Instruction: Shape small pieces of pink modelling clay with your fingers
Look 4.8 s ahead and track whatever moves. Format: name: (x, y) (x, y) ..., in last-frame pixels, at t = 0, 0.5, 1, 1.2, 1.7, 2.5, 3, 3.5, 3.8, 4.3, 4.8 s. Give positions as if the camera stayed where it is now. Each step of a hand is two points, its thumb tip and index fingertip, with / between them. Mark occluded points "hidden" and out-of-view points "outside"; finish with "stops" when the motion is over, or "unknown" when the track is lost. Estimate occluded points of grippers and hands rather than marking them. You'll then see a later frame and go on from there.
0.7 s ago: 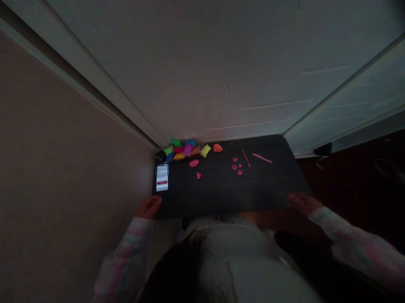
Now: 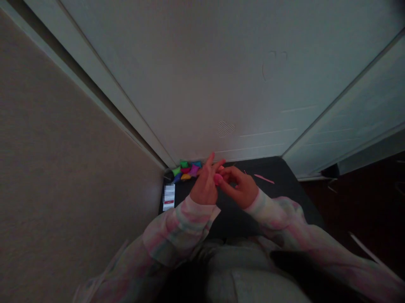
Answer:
pink modelling clay piece: (218, 178) (226, 182) (230, 194) (232, 199) (236, 200) (228, 207) (226, 191) (223, 199) (223, 193) (225, 199) (224, 206)
left hand: (204, 162)/(215, 153) (227, 188)/(231, 185) (229, 199)/(232, 194) (232, 207)/(234, 202) (232, 203)/(235, 205) (229, 206)/(226, 215) (225, 193)/(227, 199) (222, 194)/(224, 206) (222, 190)/(224, 200) (225, 200)/(228, 209) (223, 204)/(223, 211)
right hand: (217, 180)/(219, 178) (231, 187)/(228, 183) (229, 199)/(228, 196) (230, 204)/(237, 202) (233, 207)/(233, 207) (225, 209)/(230, 216) (224, 195)/(226, 201) (222, 199)/(225, 207) (222, 194)/(223, 203) (226, 197)/(226, 207) (223, 203)/(227, 214)

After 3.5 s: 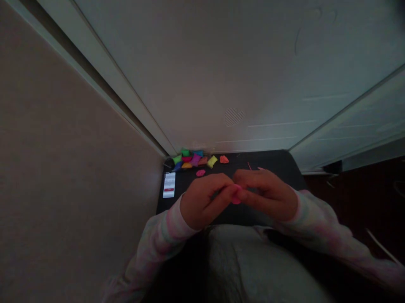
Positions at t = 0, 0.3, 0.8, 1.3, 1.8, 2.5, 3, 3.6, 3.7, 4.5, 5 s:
pink modelling clay piece: (236, 194) (236, 188) (237, 195) (236, 202) (239, 203) (235, 200) (236, 191) (233, 187) (236, 186) (229, 177) (234, 189)
left hand: (236, 190)/(236, 203) (235, 184)/(236, 195) (238, 196)/(240, 206) (236, 200)/(235, 208) (236, 202)/(237, 211) (238, 200)/(233, 201) (238, 193)/(236, 189) (235, 191)/(237, 183) (235, 192)/(237, 179) (227, 179)/(231, 175) (232, 186)/(233, 197)
right hand: (235, 196)/(237, 204) (235, 189)/(235, 199) (240, 193)/(238, 204) (236, 199)/(239, 212) (240, 200)/(241, 213) (233, 201)/(237, 209) (233, 195)/(235, 202) (233, 191)/(229, 195) (233, 190)/(230, 195) (232, 180)/(232, 188) (232, 184)/(234, 198)

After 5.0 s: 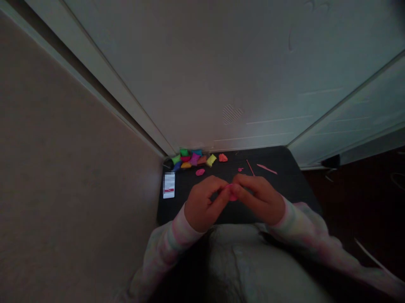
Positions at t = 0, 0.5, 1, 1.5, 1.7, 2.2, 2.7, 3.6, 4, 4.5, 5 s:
left hand: (230, 190)/(231, 200) (231, 190)/(234, 202) (231, 191)/(232, 200) (227, 190)/(227, 200) (227, 189)/(228, 199) (219, 184)/(226, 187) (219, 195)/(229, 192) (227, 207)/(234, 203) (229, 205)/(234, 197) (225, 203)/(223, 183) (228, 204)/(227, 188)
right hand: (230, 188)/(233, 202) (234, 186)/(236, 200) (233, 184)/(232, 197) (233, 184)/(234, 197) (233, 187)/(232, 199) (231, 189)/(232, 200) (240, 190)/(233, 172) (239, 205)/(235, 201) (237, 202)/(236, 200) (235, 201)/(236, 188) (235, 198)/(230, 190)

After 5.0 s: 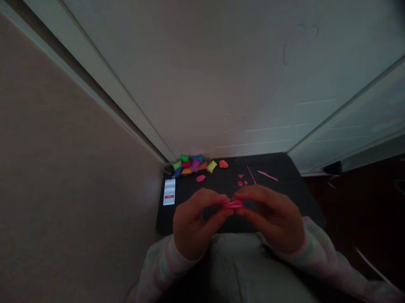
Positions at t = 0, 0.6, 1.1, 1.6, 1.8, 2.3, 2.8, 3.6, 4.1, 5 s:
pink modelling clay piece: (233, 204) (232, 196) (239, 199) (245, 205) (239, 207) (243, 209) (247, 223) (242, 198) (229, 181) (234, 188)
left hand: (229, 214)/(228, 199) (228, 202)/(233, 197) (237, 205)/(247, 204) (242, 217)/(253, 208) (244, 218)/(248, 207) (234, 214)/(240, 209) (231, 219)/(238, 220) (230, 197)/(234, 204) (222, 184)/(225, 173) (222, 191)/(231, 183)
right hand: (237, 209)/(232, 200) (237, 201)/(232, 201) (247, 201)/(244, 211) (248, 207)/(240, 208) (245, 210)/(238, 208) (251, 216)/(251, 217) (257, 216)/(246, 223) (240, 200)/(248, 203) (233, 185)/(232, 184) (235, 192)/(231, 188)

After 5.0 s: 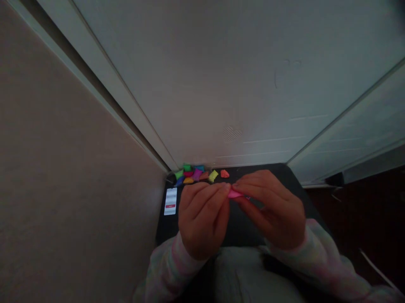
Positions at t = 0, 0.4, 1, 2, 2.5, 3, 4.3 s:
pink modelling clay piece: (234, 194) (236, 191) (236, 190) (233, 207) (238, 212) (237, 214) (223, 176)
left hand: (223, 196)/(231, 189) (228, 198)/(234, 191) (227, 196)/(232, 189) (220, 212)/(234, 217) unknown
right hand: (235, 197)/(232, 194) (239, 195)/(233, 191) (235, 192)/(232, 191) (239, 206)/(235, 203) (239, 208)/(236, 207) (238, 208)/(235, 207) (223, 178)/(223, 180)

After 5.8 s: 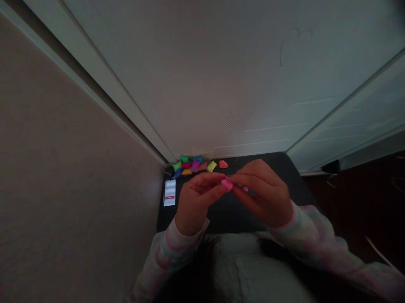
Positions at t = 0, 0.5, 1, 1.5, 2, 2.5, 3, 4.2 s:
left hand: (227, 186)/(223, 176) (226, 188)/(225, 182) (224, 183)/(224, 179) (224, 182)/(225, 179) (226, 183)/(226, 179) (226, 185)/(227, 181) (226, 185)/(225, 181) (227, 194)/(226, 189)
right hand: (230, 185)/(225, 183) (232, 193)/(230, 190) (232, 189)/(228, 183) (232, 186)/(227, 184) (232, 185)/(232, 187) (229, 188)/(228, 184) (230, 186)/(230, 188) (231, 189)/(234, 191)

